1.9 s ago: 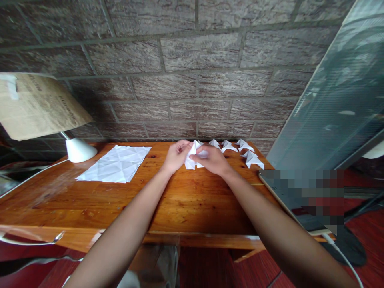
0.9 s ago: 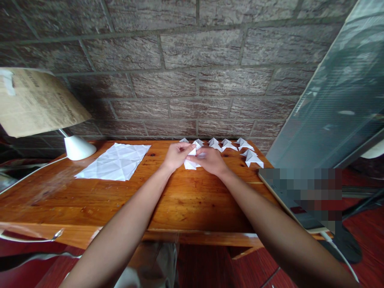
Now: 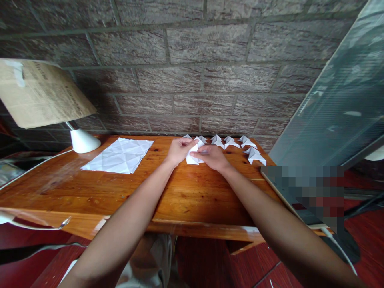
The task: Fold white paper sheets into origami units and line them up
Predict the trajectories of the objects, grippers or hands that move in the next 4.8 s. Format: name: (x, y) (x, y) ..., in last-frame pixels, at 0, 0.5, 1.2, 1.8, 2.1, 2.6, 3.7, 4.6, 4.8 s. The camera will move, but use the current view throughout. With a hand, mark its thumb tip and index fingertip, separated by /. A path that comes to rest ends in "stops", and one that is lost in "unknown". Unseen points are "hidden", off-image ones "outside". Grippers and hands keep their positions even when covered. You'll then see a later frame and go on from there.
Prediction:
folded white paper: (194, 154) (194, 156) (195, 156) (194, 155) (202, 156) (203, 156) (202, 157) (202, 155) (199, 155)
right hand: (191, 152)/(196, 157) (192, 153)/(198, 159) (192, 153)/(196, 157) (195, 150)/(196, 154) (200, 144)/(199, 140) (200, 142)/(198, 144) (199, 142)/(199, 143) (203, 137)/(202, 139) (203, 137)/(201, 140)

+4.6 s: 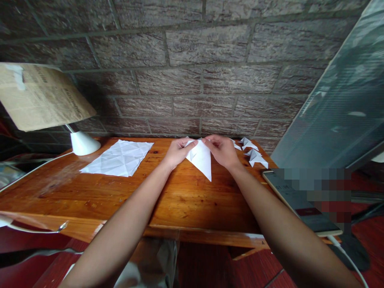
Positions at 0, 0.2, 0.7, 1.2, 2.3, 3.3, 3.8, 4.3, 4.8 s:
left hand: (200, 142)/(199, 144) (199, 142)/(198, 143) (194, 136)/(193, 147) (192, 136)/(195, 136) (198, 147)/(200, 143) (194, 141)/(197, 142) (199, 145)/(199, 146) stops
right hand: (203, 139)/(201, 142) (202, 140)/(200, 143) (199, 142)/(197, 146) (205, 137)/(204, 140) (203, 141)/(202, 142) (204, 144)/(201, 141) (202, 148)/(200, 142) stops

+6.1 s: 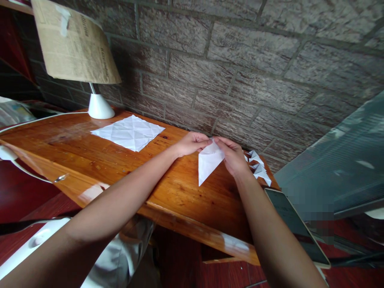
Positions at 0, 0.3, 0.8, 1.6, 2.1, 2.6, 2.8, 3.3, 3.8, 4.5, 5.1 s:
folded white paper: (209, 160) (210, 161) (202, 154) (204, 158) (202, 147) (203, 152) (204, 154) (201, 157) (203, 158) (207, 160) (204, 157)
left hand: (215, 143)/(212, 148) (215, 142)/(211, 147) (211, 139)/(212, 137) (208, 153)/(210, 149) (209, 142)/(209, 136) (211, 144)/(210, 137) (212, 146)/(211, 136) (213, 139)/(208, 146) (213, 139)/(214, 141) (214, 143)/(213, 143) (210, 143)/(211, 137)
right hand: (214, 139)/(213, 138) (216, 141)/(213, 138) (212, 140)/(210, 138) (214, 144)/(214, 142) (211, 147)/(213, 134) (210, 146)/(213, 134) (212, 145)/(212, 136) (211, 146)/(213, 138) (212, 147)/(211, 139) (217, 147)/(210, 137) (218, 138)/(210, 138)

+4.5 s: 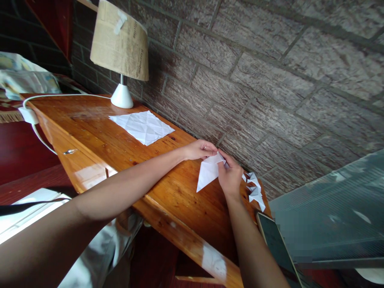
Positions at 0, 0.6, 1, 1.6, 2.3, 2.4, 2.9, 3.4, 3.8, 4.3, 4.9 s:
folded white paper: (209, 170) (207, 166) (205, 165) (205, 166) (206, 168) (206, 167) (208, 164) (207, 165) (209, 160) (210, 162) (211, 163)
left hand: (220, 156)/(218, 155) (215, 155)/(217, 150) (215, 155)/(217, 148) (212, 162)/(217, 157) (217, 160)/(211, 163) (218, 153)/(213, 161) (217, 158)/(217, 159) (215, 163)/(214, 158) (215, 156)/(213, 152) (216, 158)/(217, 150) (217, 158)/(218, 153)
right hand: (221, 160)/(216, 150) (224, 152)/(216, 150) (215, 156)/(211, 154) (216, 156)/(211, 156) (213, 160)/(210, 157) (213, 160)/(211, 156) (219, 155)/(214, 154) (217, 158)/(214, 157) (217, 159)/(217, 157) (218, 157)/(218, 155) (218, 158)/(221, 152)

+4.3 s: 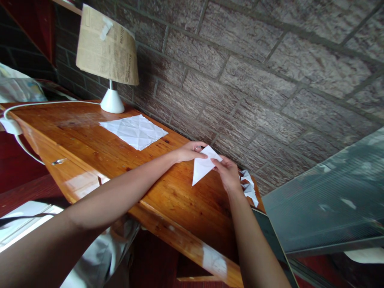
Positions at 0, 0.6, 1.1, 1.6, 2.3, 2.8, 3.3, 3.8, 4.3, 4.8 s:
left hand: (209, 159)/(211, 151) (210, 159)/(211, 154) (210, 158)/(210, 154) (211, 156)/(210, 154) (209, 155)/(204, 157) (210, 150)/(206, 153) (209, 151)/(205, 154) (211, 149)/(205, 151) (206, 147)/(201, 149) (208, 146)/(209, 148)
right hand: (211, 158)/(211, 156) (211, 159)/(214, 153) (213, 158)/(213, 153) (215, 155)/(213, 153) (215, 157)/(214, 155) (213, 156)/(214, 154) (212, 156)/(213, 155) (213, 154)/(213, 155) (197, 162)/(197, 159) (200, 163)/(200, 159)

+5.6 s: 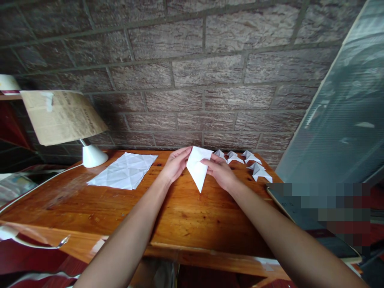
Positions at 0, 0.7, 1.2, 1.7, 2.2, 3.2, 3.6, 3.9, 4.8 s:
folded white paper: (199, 165) (195, 167) (195, 172) (194, 175) (195, 176) (201, 170) (200, 171) (197, 169) (201, 169)
left hand: (192, 150)/(194, 148) (196, 152)/(195, 152) (196, 155)/(197, 152) (197, 153)/(194, 161) (200, 160)/(199, 160) (199, 161)/(196, 158) (200, 162)/(197, 157) (197, 159)/(195, 155) (202, 163)/(200, 160)
right hand: (200, 160)/(199, 154) (202, 156)/(201, 154) (200, 160)/(202, 157) (199, 163)/(199, 160) (201, 160)/(200, 159) (201, 162)/(201, 157) (201, 162)/(200, 158) (204, 155)/(202, 158) (208, 150)/(206, 155)

